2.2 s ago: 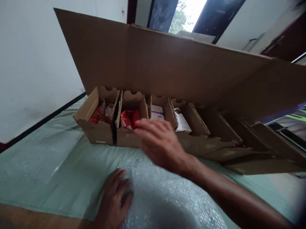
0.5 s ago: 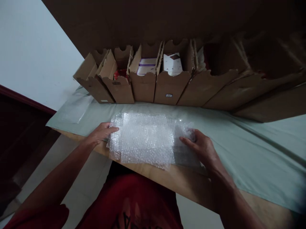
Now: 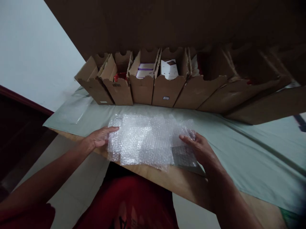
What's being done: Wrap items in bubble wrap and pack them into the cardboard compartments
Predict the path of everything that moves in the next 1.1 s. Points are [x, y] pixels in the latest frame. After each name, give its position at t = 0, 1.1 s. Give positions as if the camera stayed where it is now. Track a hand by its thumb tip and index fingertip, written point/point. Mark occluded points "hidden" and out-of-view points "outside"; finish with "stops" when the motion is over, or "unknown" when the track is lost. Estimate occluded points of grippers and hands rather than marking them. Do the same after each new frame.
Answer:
right hand: [178, 135]/[180, 135] [179, 136]/[188, 144]

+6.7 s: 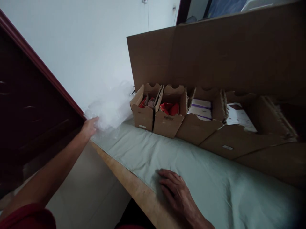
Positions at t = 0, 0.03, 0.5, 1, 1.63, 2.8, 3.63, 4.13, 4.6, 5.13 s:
right hand: [165, 185]/[159, 185] [165, 185]/[159, 185] [170, 197]/[167, 192] unknown

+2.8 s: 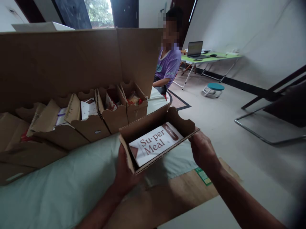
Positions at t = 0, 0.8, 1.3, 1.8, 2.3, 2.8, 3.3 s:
cardboard holder with Super Meal box: [155, 141] [132, 126] [129, 127] [135, 127] [130, 128] [134, 129] [132, 127]
left hand: [145, 164]/[135, 142] [121, 151]/[111, 137] unknown
right hand: [192, 130]/[179, 124] [130, 122]/[121, 114] [128, 135]/[111, 124] unknown

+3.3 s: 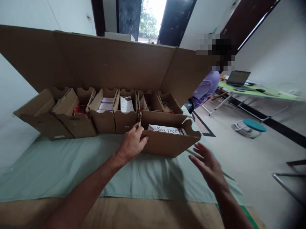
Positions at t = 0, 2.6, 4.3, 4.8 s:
cardboard holder with Super Meal box: [167, 135] [128, 140] stops
wide bubble wrap sheet: hidden hidden [104, 152] [109, 157]
left hand: [144, 137]/[144, 136] [38, 185]/[44, 175] outside unknown

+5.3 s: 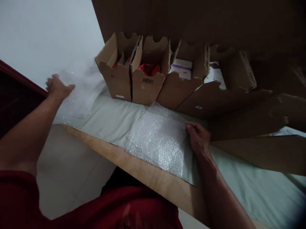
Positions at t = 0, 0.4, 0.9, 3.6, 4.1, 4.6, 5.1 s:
narrow bubble wrap strip: [79, 89] [67, 101] [67, 101] [67, 101] [69, 97] [96, 131] [178, 181]
wide bubble wrap sheet: [160, 135] [180, 150] [196, 198] [176, 154] stops
square bubble wrap sheet: [154, 145] [154, 145] [154, 145] [123, 121] [128, 130] stops
left hand: [76, 86]/[62, 76] [136, 131]/[133, 99] [137, 176]/[138, 170] [108, 114]/[107, 109] [57, 109]/[55, 108] [72, 152]/[90, 130] [157, 194]/[152, 186]
right hand: [187, 123]/[185, 123] [201, 149]/[195, 146] [245, 195]/[236, 195] unknown

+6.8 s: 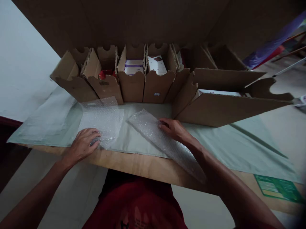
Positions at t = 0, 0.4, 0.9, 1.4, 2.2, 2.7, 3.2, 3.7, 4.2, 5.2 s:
narrow bubble wrap strip: [165, 141] [165, 142] [169, 141] [150, 149] [151, 164] [151, 158] [176, 141] [159, 149] [152, 151] [159, 149]
wide bubble wrap sheet: [99, 122] [76, 129] [83, 134] stops
square bubble wrap sheet: [103, 127] [70, 125] [77, 128] stops
left hand: [98, 139]/[101, 137] [64, 144]/[71, 144] [139, 135]/[146, 132] [127, 136]/[138, 132] [138, 142]/[152, 134] [142, 136]/[144, 137] [139, 127]/[138, 131] [146, 159]/[150, 148] [127, 157]/[131, 140] unknown
right hand: [159, 125]/[155, 124] [186, 138]/[182, 134] [193, 173]/[187, 165] [145, 210]/[143, 186] [172, 161]/[169, 167] [169, 170]/[167, 173] [218, 150]/[218, 150] [185, 162]/[181, 155] [185, 164]/[185, 147] [193, 168]/[189, 170]

